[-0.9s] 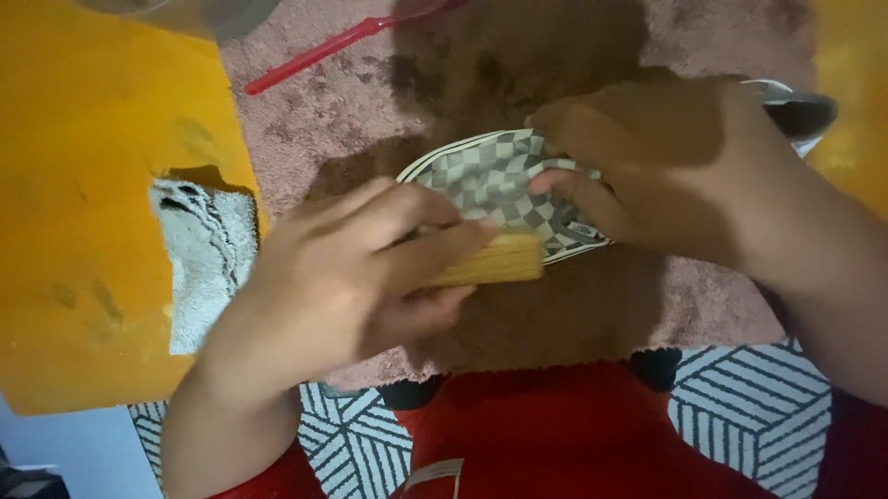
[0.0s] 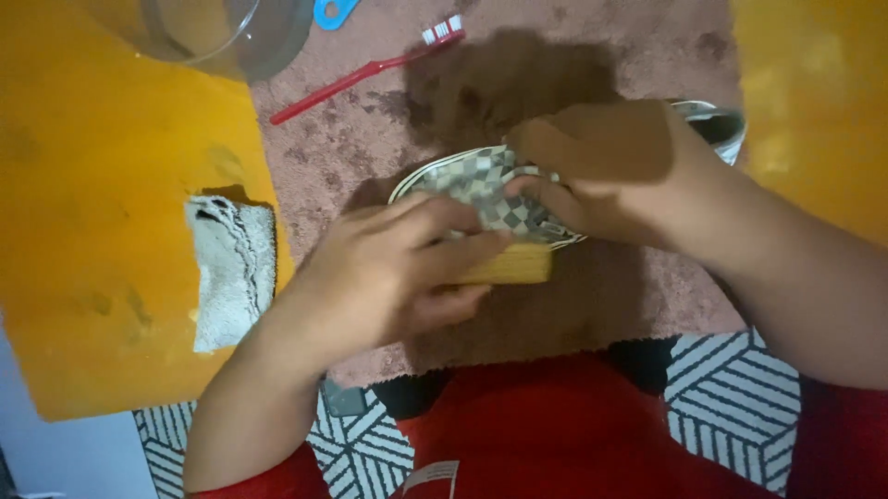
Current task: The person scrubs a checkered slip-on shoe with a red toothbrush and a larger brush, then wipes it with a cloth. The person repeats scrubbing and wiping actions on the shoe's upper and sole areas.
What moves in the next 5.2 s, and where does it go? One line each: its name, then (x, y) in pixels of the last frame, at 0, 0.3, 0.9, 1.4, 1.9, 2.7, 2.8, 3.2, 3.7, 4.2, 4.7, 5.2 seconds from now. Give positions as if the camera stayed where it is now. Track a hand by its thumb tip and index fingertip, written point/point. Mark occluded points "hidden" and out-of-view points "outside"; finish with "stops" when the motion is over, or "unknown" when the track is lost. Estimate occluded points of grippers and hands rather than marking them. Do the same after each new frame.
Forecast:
checkered slip-on shoe: (516, 202) (510, 202) (490, 158) (507, 191) (524, 180) (462, 162) (460, 158) (453, 164) (451, 161) stops
wooden scrub brush: (488, 265) (500, 273) (292, 159) (341, 160) (352, 144) (375, 227) (369, 253) (464, 284) (436, 248) (427, 233) (458, 250) (487, 276)
left hand: (478, 290)/(496, 244) (484, 295)/(504, 256) (312, 182)/(289, 119) (362, 172)/(334, 123) (361, 152)/(344, 105) (389, 250)/(336, 194) (378, 272)/(334, 224) (469, 301)/(451, 258) (451, 275)/(433, 243) (442, 264)/(403, 216) (462, 271)/(427, 234) (483, 298)/(450, 254)
right hand: (519, 180)/(536, 158) (516, 179)/(529, 154) (503, 126)/(535, 144) (543, 200)/(578, 148) (653, 250)/(668, 243) (564, 261)/(584, 258) (565, 262)/(582, 256) (561, 261)/(591, 270) (564, 253)/(589, 263) (562, 253)/(586, 255) (561, 246)/(580, 253) (560, 246)/(580, 261)

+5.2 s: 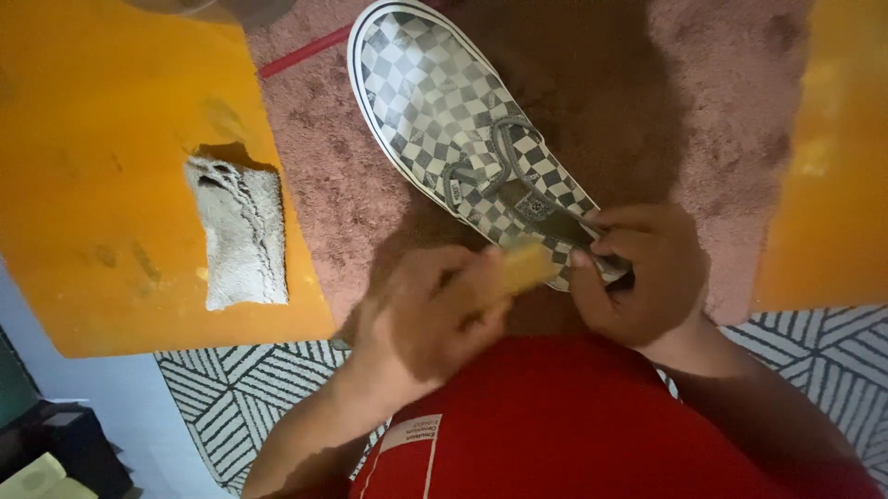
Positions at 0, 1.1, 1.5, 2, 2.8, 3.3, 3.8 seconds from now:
wooden scrub brush: (502, 276) (462, 245) (493, 265) (471, 249) (542, 282) (564, 302) (577, 322)
left hand: (495, 294)/(468, 255) (465, 277)/(440, 234) (489, 282)/(462, 244) (474, 276)/(449, 236) (546, 303)/(535, 294) (553, 311)/(564, 290) (562, 344)/(571, 316)
right hand: (576, 248)/(594, 262) (578, 249)/(593, 257) (579, 249)/(592, 254) (588, 278)/(598, 249) (609, 256)/(606, 246) (608, 256)/(622, 219) (611, 253)/(623, 221)

